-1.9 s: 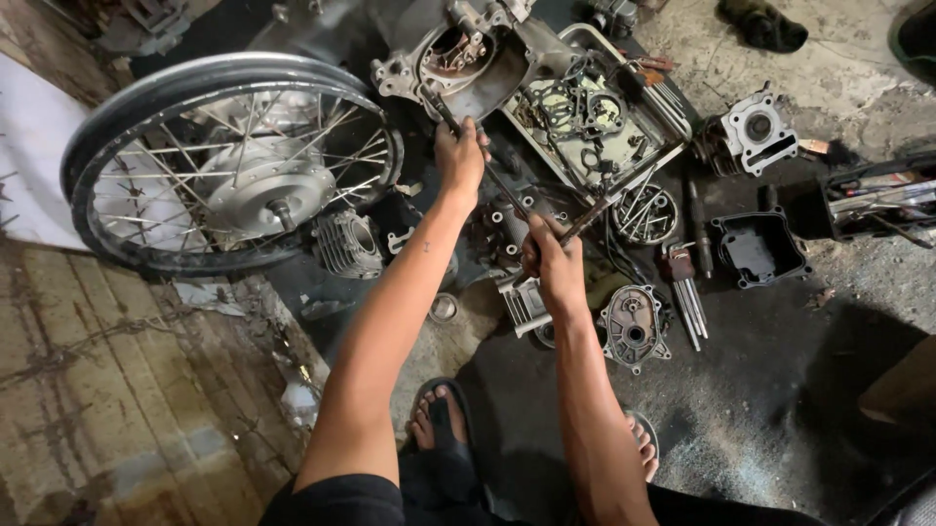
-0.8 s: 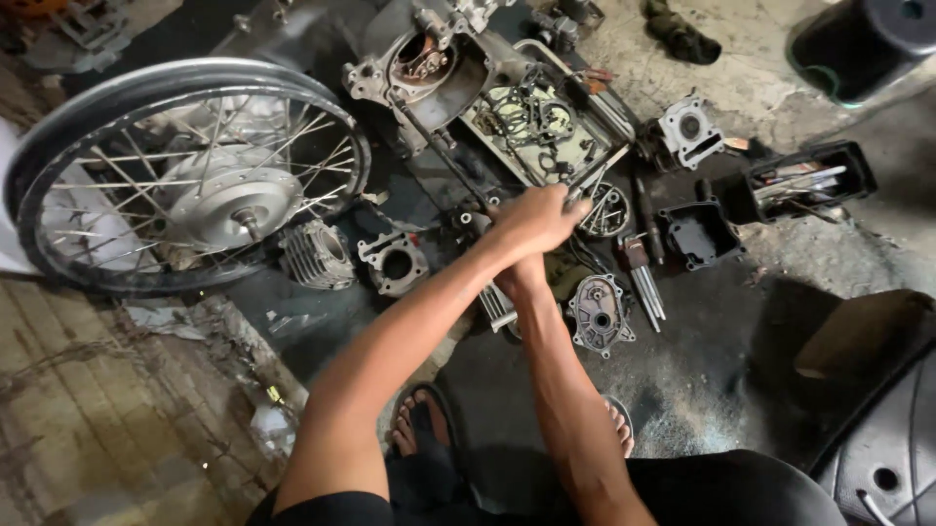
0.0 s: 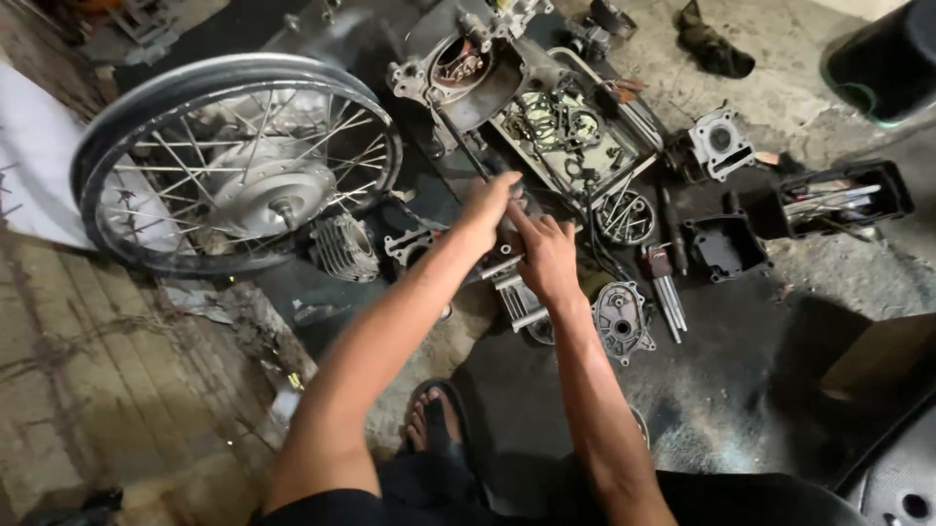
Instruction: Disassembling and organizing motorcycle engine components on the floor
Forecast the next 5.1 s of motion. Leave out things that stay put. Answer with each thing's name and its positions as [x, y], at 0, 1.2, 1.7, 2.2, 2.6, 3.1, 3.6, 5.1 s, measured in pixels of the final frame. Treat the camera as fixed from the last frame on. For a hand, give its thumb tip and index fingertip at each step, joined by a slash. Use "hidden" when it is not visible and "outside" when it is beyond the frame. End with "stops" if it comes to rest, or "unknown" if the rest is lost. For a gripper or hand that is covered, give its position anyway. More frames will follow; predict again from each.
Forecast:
T-handle socket wrench: [483, 172] [513, 207] [513, 204] [512, 204] [514, 204] [512, 198] [508, 209] [516, 212]
left hand: [517, 175]/[508, 185] [507, 152]/[510, 168] [505, 147]/[505, 160] [505, 149]/[504, 159] [499, 141]/[498, 153] [495, 135]/[496, 148] [485, 140]/[485, 152] [507, 156]/[507, 168]
right hand: [514, 241]/[506, 204] [545, 274]/[546, 245] [542, 279]/[531, 279] [539, 288]/[528, 280] [556, 272]/[552, 249] [553, 274]/[553, 228] [539, 301]/[527, 283] [541, 301]/[528, 287]

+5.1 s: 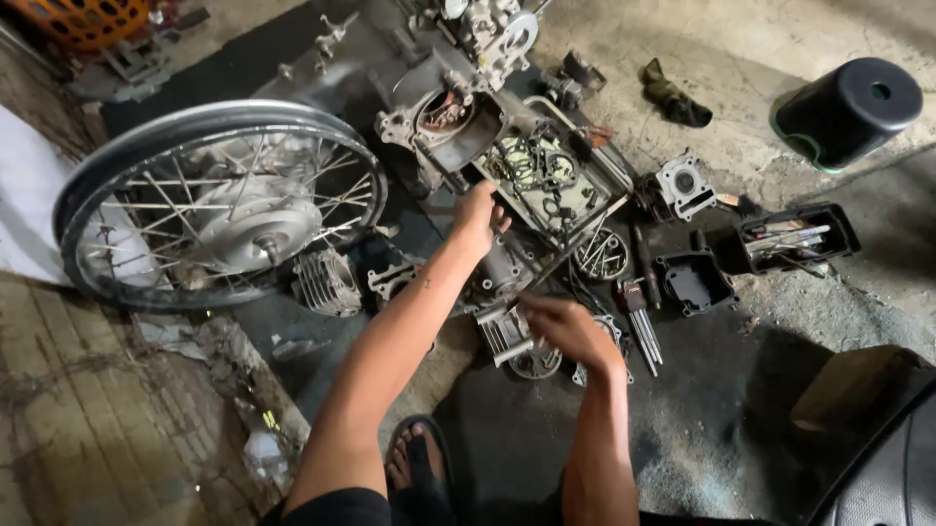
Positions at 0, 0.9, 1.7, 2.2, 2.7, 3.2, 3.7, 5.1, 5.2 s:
T-handle socket wrench: [505, 235] [499, 236] [497, 231] [496, 223] [500, 229] [496, 227] [502, 242] [700, 287] [695, 287]
left hand: [495, 184]/[496, 195] [488, 177]/[488, 187] [458, 167]/[471, 175] [421, 150]/[437, 153] [452, 167]/[449, 161] [443, 160]/[431, 157] [456, 164]/[428, 149] [599, 268]/[591, 271] [601, 275]/[595, 272]
right hand: [528, 319]/[516, 306] [542, 311]/[524, 273] [530, 279]/[530, 255] [534, 267]/[532, 250] [530, 262]/[527, 247] [531, 267]/[529, 251] [545, 293]/[537, 282] [759, 331]/[748, 321] [755, 330]/[744, 320]

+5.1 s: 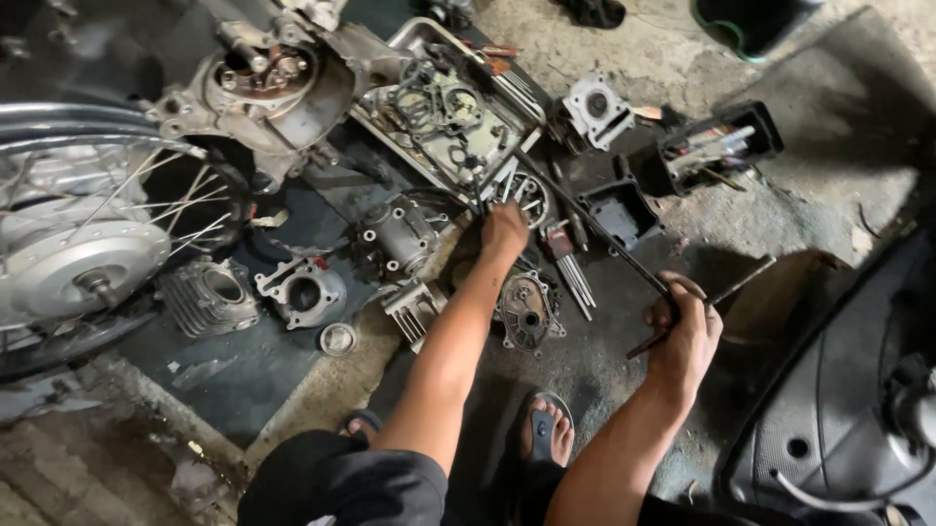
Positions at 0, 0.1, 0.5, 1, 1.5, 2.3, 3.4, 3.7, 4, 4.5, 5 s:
T-handle socket wrench: [614, 244] [609, 245] [537, 234] [421, 216] [365, 194] [354, 164] [354, 143] [333, 126] [347, 143] [409, 174] [400, 176]
left hand: [523, 215]/[517, 218] [526, 223]/[520, 219] [428, 164]/[455, 169] [320, 116]/[325, 108] [254, 64]/[257, 43] [277, 71]/[271, 56] [485, 151]/[469, 178] [458, 144]/[462, 129] [347, 127]/[359, 131] [358, 99]/[370, 119] [366, 92]/[370, 112]
right hand: [677, 288]/[665, 276] [672, 288]/[662, 275] [601, 268]/[591, 256] [464, 262]/[458, 243] [406, 247]/[395, 222] [381, 204]/[369, 178] [426, 175]/[422, 161] [430, 176]/[423, 155] [389, 206]/[366, 156] [476, 225]/[467, 209] [436, 262]/[428, 253]

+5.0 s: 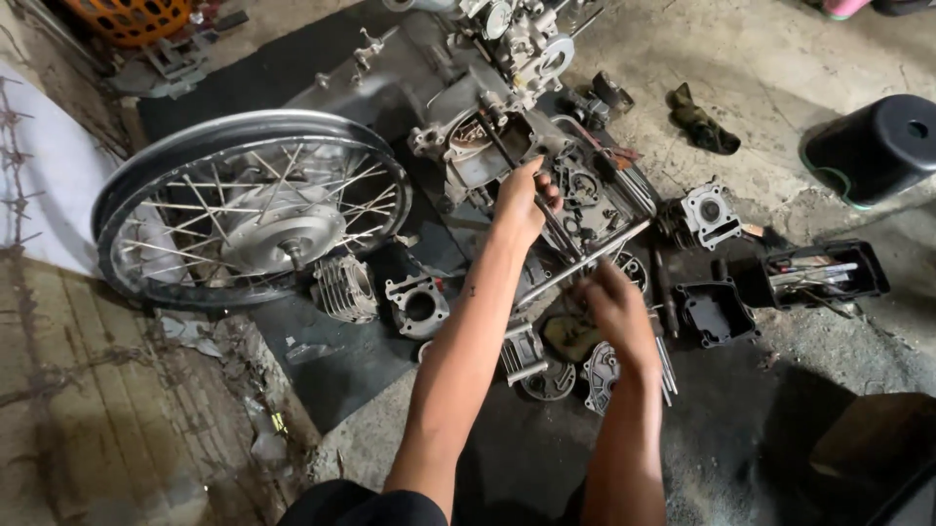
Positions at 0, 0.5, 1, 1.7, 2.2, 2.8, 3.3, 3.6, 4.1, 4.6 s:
left hand: [536, 155]/[535, 170] [522, 144]/[528, 159] [561, 164]/[565, 179] [552, 149]/[544, 165] [528, 137]/[531, 152] [529, 155]/[546, 170] [530, 153]/[544, 166] [506, 133]/[522, 139] [552, 165]/[564, 179] [545, 162]/[552, 180]
right hand: [574, 290]/[567, 282] [574, 280]/[566, 273] [596, 250]/[606, 217] [596, 282]/[611, 237] [591, 276]/[603, 237] [577, 257]/[576, 256] [575, 256]/[575, 245] [563, 266]/[565, 254] [579, 262]/[584, 241] [632, 271]/[637, 231]

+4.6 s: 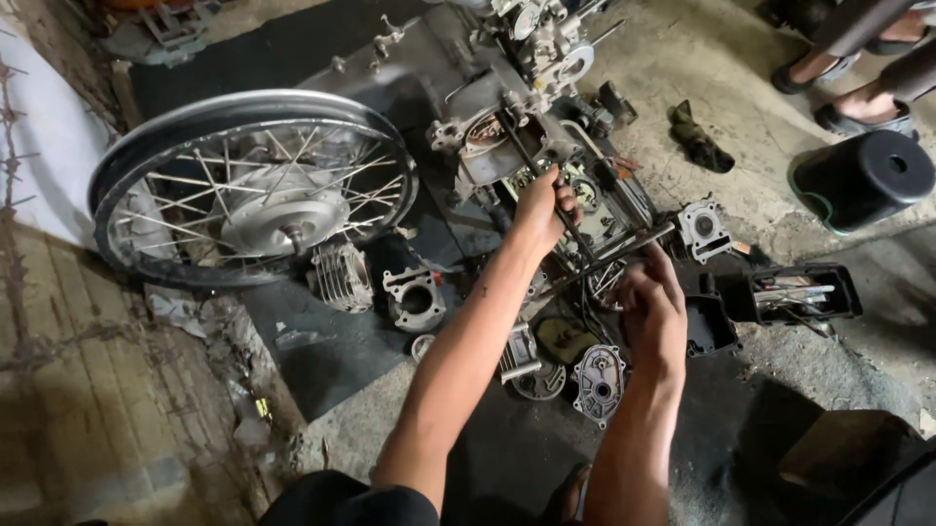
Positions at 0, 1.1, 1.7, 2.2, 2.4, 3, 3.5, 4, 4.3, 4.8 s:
T-handle socket wrench: [567, 224] [553, 230] [549, 227] [541, 211] [540, 210] [540, 213] [538, 213] [537, 210] [537, 212] [548, 216]
left hand: [550, 163]/[557, 181] [535, 139]/[540, 159] [530, 140]/[532, 160] [492, 82]/[469, 84] [492, 66]/[470, 98] [487, 68]/[476, 104] [495, 64]/[478, 91] [497, 59]/[480, 91] [499, 66]/[484, 93] [488, 62]/[479, 98]
right hand: [635, 274]/[640, 235] [584, 309]/[575, 287] [578, 268]/[569, 253] [577, 268]/[567, 249] [577, 269]/[566, 251] [573, 271]/[567, 250] [551, 267]/[553, 240] [557, 261]/[557, 232] [545, 259]/[553, 233] [577, 275]/[573, 251]

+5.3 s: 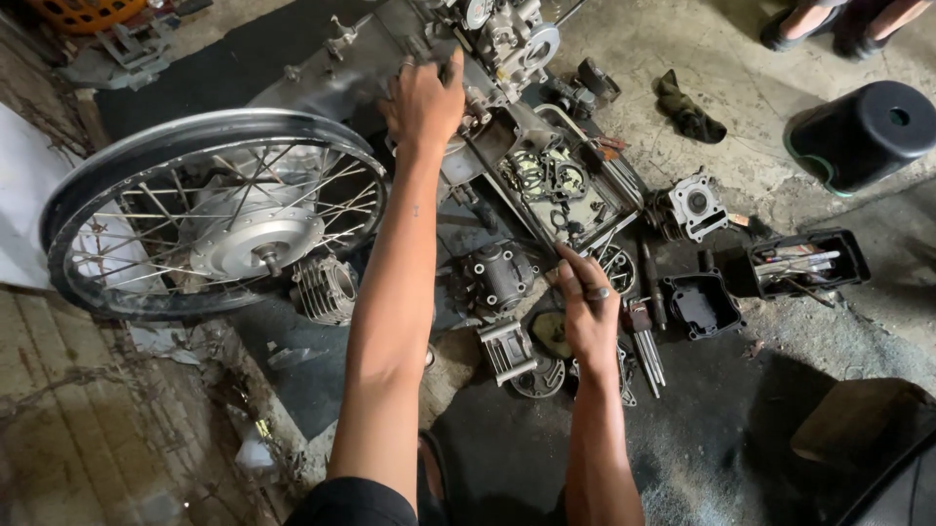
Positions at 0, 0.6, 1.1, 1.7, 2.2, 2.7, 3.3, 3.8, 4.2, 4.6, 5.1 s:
T-handle socket wrench: [529, 212] [530, 208] [531, 205] [535, 205] [535, 207] [564, 223] [585, 229] [673, 246] [741, 277] [696, 260] [563, 247]
left hand: [458, 53]/[455, 85] [455, 56]/[437, 71] [447, 43]/[448, 97] [457, 52]/[446, 97] [447, 35]/[424, 54] [473, 135]/[476, 141] [440, 91]/[448, 100] [590, 258]/[583, 266] [596, 278]/[585, 282] [615, 239]/[614, 250] [523, 182]/[519, 185]
right hand: [562, 270]/[556, 247] [570, 269]/[563, 245] [569, 266]/[560, 244] [572, 266]/[564, 244] [575, 269]/[567, 247] [601, 277]/[595, 262] [621, 282]/[617, 267] [704, 288]/[696, 274] [767, 323]/[759, 312] [726, 306]/[718, 296] [600, 279]/[593, 268]

